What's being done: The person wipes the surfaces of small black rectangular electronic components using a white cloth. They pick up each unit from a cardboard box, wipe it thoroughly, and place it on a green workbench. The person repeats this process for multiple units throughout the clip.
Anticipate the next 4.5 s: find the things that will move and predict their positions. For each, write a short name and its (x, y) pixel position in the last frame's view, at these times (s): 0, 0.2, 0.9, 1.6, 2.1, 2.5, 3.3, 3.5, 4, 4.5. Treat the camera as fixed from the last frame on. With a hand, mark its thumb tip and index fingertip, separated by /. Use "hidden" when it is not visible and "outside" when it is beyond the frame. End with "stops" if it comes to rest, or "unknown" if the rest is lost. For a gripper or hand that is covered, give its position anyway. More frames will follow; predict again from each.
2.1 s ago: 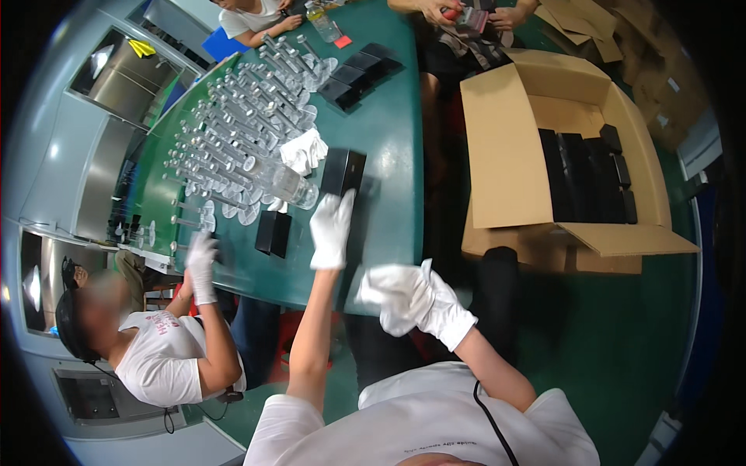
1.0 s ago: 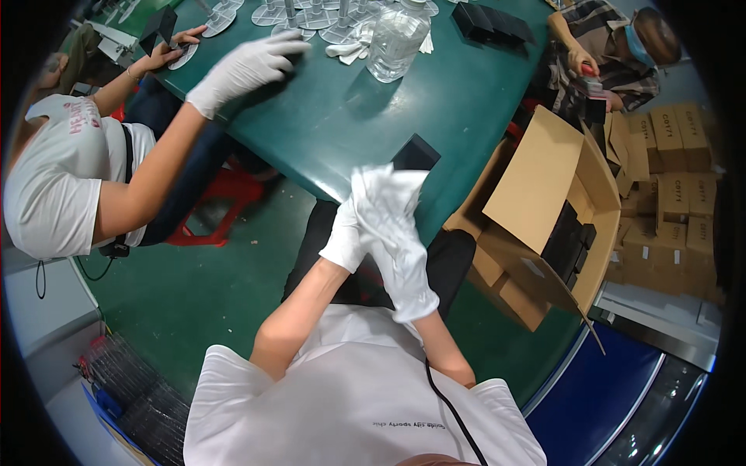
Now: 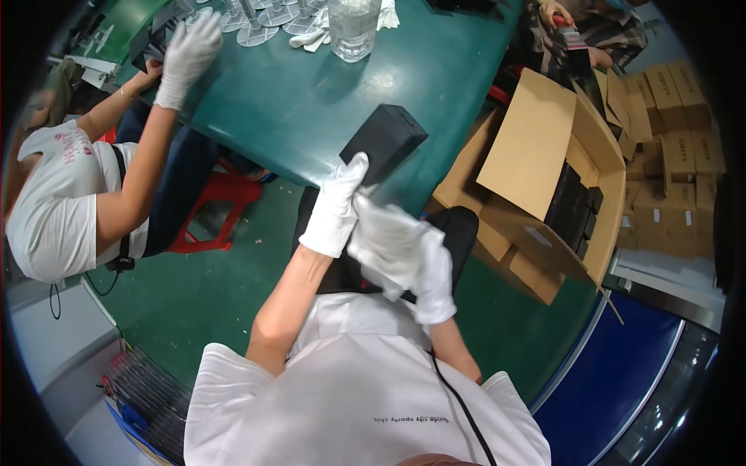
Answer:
white wiping cloth: (387, 242) (450, 216) (413, 164) (404, 242) (377, 148) (376, 153) (470, 209) (395, 188) (454, 196) (416, 202)
black rectangular housing: (384, 142) (395, 170) (383, 183) (399, 171) (368, 193) (373, 195) (385, 199) (392, 200) (409, 203) (404, 222)
left hand: (355, 150)/(365, 151) (385, 190)/(382, 190) (383, 211)/(389, 198) (386, 208)/(382, 195) (365, 216)/(355, 218) (344, 203)/(343, 178) (367, 166)/(368, 164) (381, 184)/(369, 188) (385, 181)/(385, 182) (394, 192)/(393, 195)
right hand: (410, 236)/(401, 220) (501, 205)/(472, 186) (383, 193)/(389, 159) (463, 220)/(440, 203) (382, 189)/(378, 155) (356, 201)/(346, 171) (515, 233)/(495, 198) (413, 203)/(403, 183) (496, 183)/(480, 180) (421, 216)/(417, 203)

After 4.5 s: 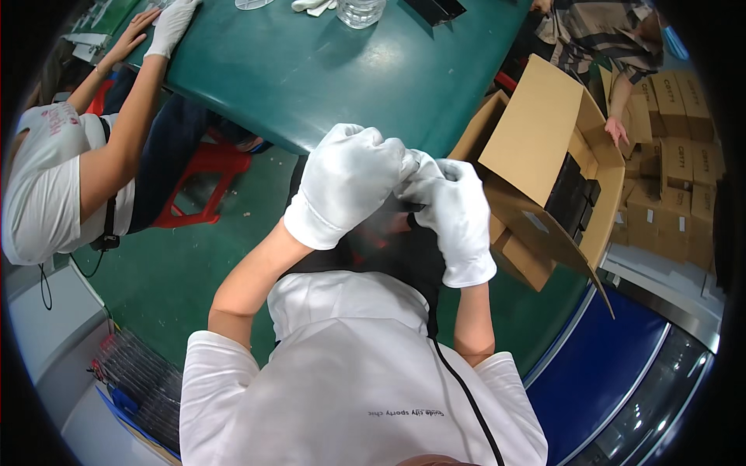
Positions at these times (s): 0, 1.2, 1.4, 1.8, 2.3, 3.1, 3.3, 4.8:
white wiping cloth: (422, 177) (367, 238) (353, 239) (360, 255) (434, 265) (451, 252) (449, 254) (536, 244)
black rectangular housing: (408, 198) (298, 49) (298, 49) hidden hidden hidden hidden hidden
clear plastic bottle: (361, 12) (361, 12) (361, 12) (361, 12) (361, 12) (361, 12) (361, 12) (504, 295)
left hand: (402, 165)/(401, 168) (284, 101)/(271, 76) (376, 115)/(388, 97) (396, 127)/(411, 111) (384, 113)/(399, 100) (385, 67)/(380, 43) (394, 57)/(390, 33) (475, 277)/(456, 260)
right hand: (427, 192)/(423, 178) (384, 233)/(389, 209) (388, 215)/(352, 213) (379, 245)/(363, 238) (466, 260)/(442, 238) (471, 249)/(452, 218) (472, 246)/(458, 226) (556, 264)/(549, 227)

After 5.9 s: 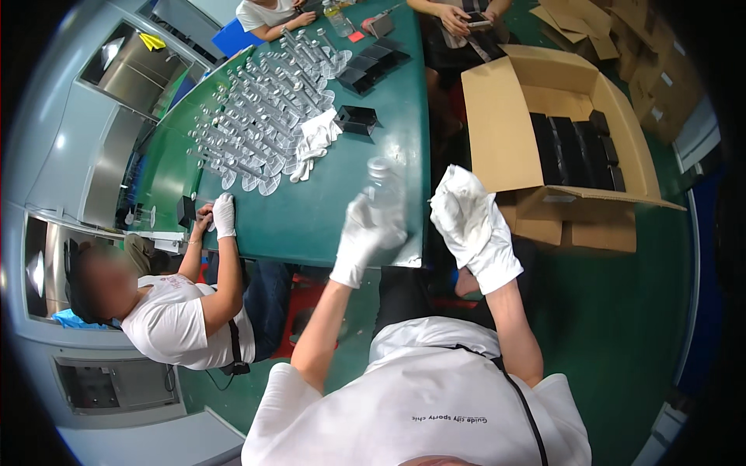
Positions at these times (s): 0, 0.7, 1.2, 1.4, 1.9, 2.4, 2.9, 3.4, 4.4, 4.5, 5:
white wiping cloth: (459, 207) (485, 256) (479, 268) (483, 265) (460, 243) (398, 159) (386, 227) (407, 179) (446, 210) (441, 214) (373, 262)
clear plastic bottle: (384, 204) (308, 163) stops
black rectangular housing: (358, 121) (358, 121) (369, 112) (386, 128) (408, 198) (398, 206) (392, 198) (403, 225) (431, 240) (425, 241) (404, 221)
left hand: (395, 224)/(382, 192) (363, 174)/(366, 155) (371, 122)/(374, 118) (375, 153)/(368, 145) (394, 220)/(391, 212) (383, 219)/(394, 214) (365, 223)/(383, 214) (393, 231)/(399, 231) (421, 266)/(430, 252) (419, 267)/(427, 253) (403, 268)/(399, 255)
right hand: (493, 188)/(455, 175) (511, 243)/(485, 230) (506, 252)/(481, 239) (503, 250)/(480, 236) (477, 226)/(458, 214) (393, 166)/(388, 154) (387, 260)/(372, 246) (403, 211)/(396, 186) (454, 216)/(438, 206) (439, 228)/(433, 203) (374, 292)/(359, 280)

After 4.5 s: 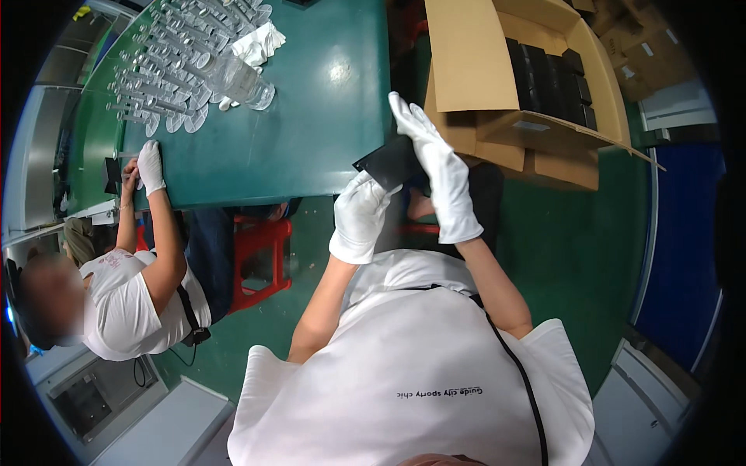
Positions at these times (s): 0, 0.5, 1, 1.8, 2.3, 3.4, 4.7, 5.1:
white wiping cloth: (414, 130) (330, 192) (437, 154) (350, 184) (398, 128) (355, 188) (405, 136) (338, 102)
black rectangular housing: (389, 163) (359, 141) (346, 141) (332, 135) (345, 141) (234, 147) hidden hidden
left hand: (383, 193)/(393, 178) (360, 196)/(356, 180) (317, 153)/(332, 152) (305, 151)/(337, 137) (318, 156)/(334, 143) (308, 30)/(322, 24) (340, 158)/(335, 155) (345, 162)/(345, 143)
right hand: (412, 147)/(404, 118) (335, 231)/(315, 216) (444, 162)/(445, 148) (388, 211)/(381, 190) (391, 175)/(394, 144) (374, 180)/(370, 157) (436, 111)/(417, 104) (329, 127)/(317, 97)

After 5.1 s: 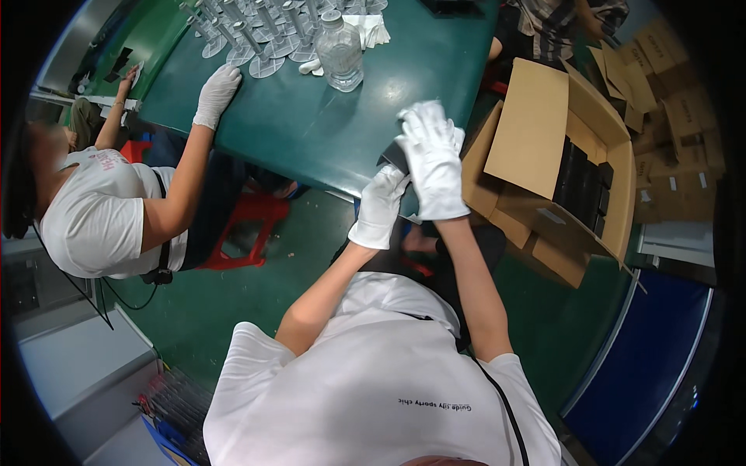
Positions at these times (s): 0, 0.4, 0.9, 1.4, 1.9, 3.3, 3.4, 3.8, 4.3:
white wiping cloth: (424, 126) (392, 175) (481, 138) (417, 208) (469, 171) (466, 158) (450, 183) (422, 230) (435, 136)
black rectangular housing: (395, 157) (410, 143) (429, 155) (425, 159) (446, 197) (429, 202) (422, 189) (393, 148) hidden
left hand: (403, 181)/(408, 164) (391, 189)/(379, 173) (404, 144)/(428, 143) (399, 161)/(429, 168) (445, 223)/(448, 206) (436, 217)/(446, 204) (426, 213)/(430, 194) (382, 157)/(385, 155) (405, 149)/(419, 142)
right hand: (404, 143)/(408, 111) (395, 208)/(386, 184) (462, 143)/(475, 116) (427, 239)/(423, 214) (486, 190)/(479, 173) (448, 210)/(449, 181) (400, 216)/(398, 189) (446, 237)/(453, 205) (410, 161)/(417, 130)

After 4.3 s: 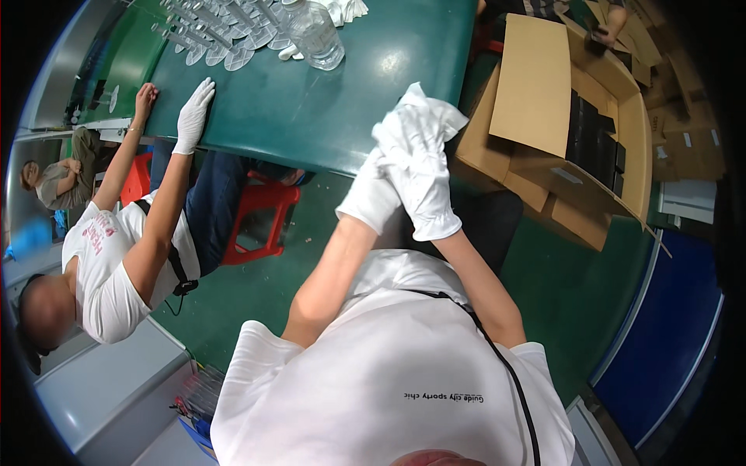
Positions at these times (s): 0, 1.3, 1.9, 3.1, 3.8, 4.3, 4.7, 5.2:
white wiping cloth: (420, 122) (394, 179) hidden (490, 125) (393, 202) (450, 142) (450, 170) (434, 216)
black rectangular housing: hidden outside outside (401, 137) (392, 145) (437, 196) (424, 206) (409, 167)
black rectangular housing: hidden outside outside (357, 124) stops
left hand: (389, 140)/(405, 129) (429, 11)/outside outside (369, 187)/(396, 186) (369, 151)/(400, 140) (441, 221)/(427, 220) (423, 216)/(439, 198) (411, 207)/(410, 192)
right hand: (395, 155)/(397, 120) (441, 171)/(413, 161) unknown

